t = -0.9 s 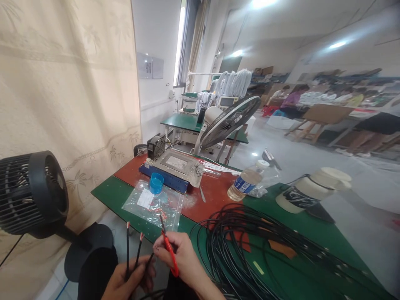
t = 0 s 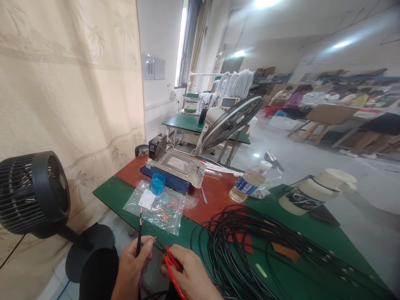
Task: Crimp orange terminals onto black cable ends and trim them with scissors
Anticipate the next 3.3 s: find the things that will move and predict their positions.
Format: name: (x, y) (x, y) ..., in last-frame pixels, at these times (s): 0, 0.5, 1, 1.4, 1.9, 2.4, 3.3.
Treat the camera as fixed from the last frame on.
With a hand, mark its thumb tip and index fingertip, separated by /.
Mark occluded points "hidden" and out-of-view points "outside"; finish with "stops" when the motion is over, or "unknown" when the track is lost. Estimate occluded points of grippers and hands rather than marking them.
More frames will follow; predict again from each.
red-handled scissors: (171, 263) (175, 251) (172, 233) (170, 240) stops
small bunch of black cables: (139, 252) (147, 235) (147, 239) (145, 243) (147, 242) (146, 240) (148, 239)
left hand: (152, 237)/(154, 239) (161, 227)/(161, 232) (159, 235)/(160, 231) (155, 235)/(158, 237) (154, 237)/(157, 250) (156, 235)/(159, 239) (155, 236)/(158, 247)
right hand: (163, 268)/(174, 271) (169, 250)/(184, 257) (162, 223)/(161, 238) (158, 234)/(162, 247) (160, 231)/(159, 247) (157, 234)/(160, 248) (161, 228)/(161, 248)

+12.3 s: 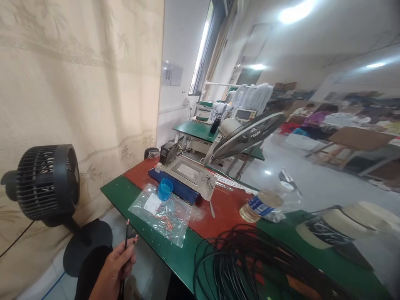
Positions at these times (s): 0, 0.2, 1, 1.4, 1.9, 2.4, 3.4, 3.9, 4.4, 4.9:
red-handled scissors: hidden (234, 280) (175, 257) (178, 250) (178, 238) (177, 247) (177, 246) (177, 248) stops
small bunch of black cables: (126, 253) (133, 256) (147, 238) (151, 234) (152, 242) (154, 244) stops
left hand: (134, 243)/(138, 242) (142, 247)/(144, 254) (162, 231)/(162, 231) (167, 226)/(166, 227) (166, 239)/(166, 238) (163, 241)/(165, 246) (161, 242)/(162, 252) (160, 243)/(162, 247) stops

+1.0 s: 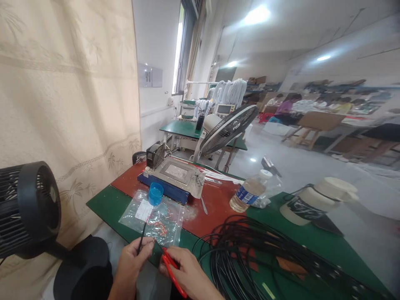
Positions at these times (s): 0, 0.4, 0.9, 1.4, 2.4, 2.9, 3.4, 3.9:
red-handled scissors: (169, 266) (172, 257) (170, 246) (169, 256) (168, 255) (169, 258) stops
small bunch of black cables: (139, 252) (143, 247) (143, 256) (145, 258) (143, 259) stops
left hand: (153, 241)/(155, 240) (158, 235)/(158, 235) (157, 250)/(158, 248) (154, 253)/(158, 256) (152, 254)/(155, 264) (151, 255)/(155, 259) stops
right hand: (161, 266)/(173, 270) (163, 257)/(176, 268) (159, 237)/(159, 254) (153, 260)/(160, 265) (156, 248)/(157, 266) (157, 252)/(158, 267) (156, 253)/(159, 270) (159, 248)/(157, 268)

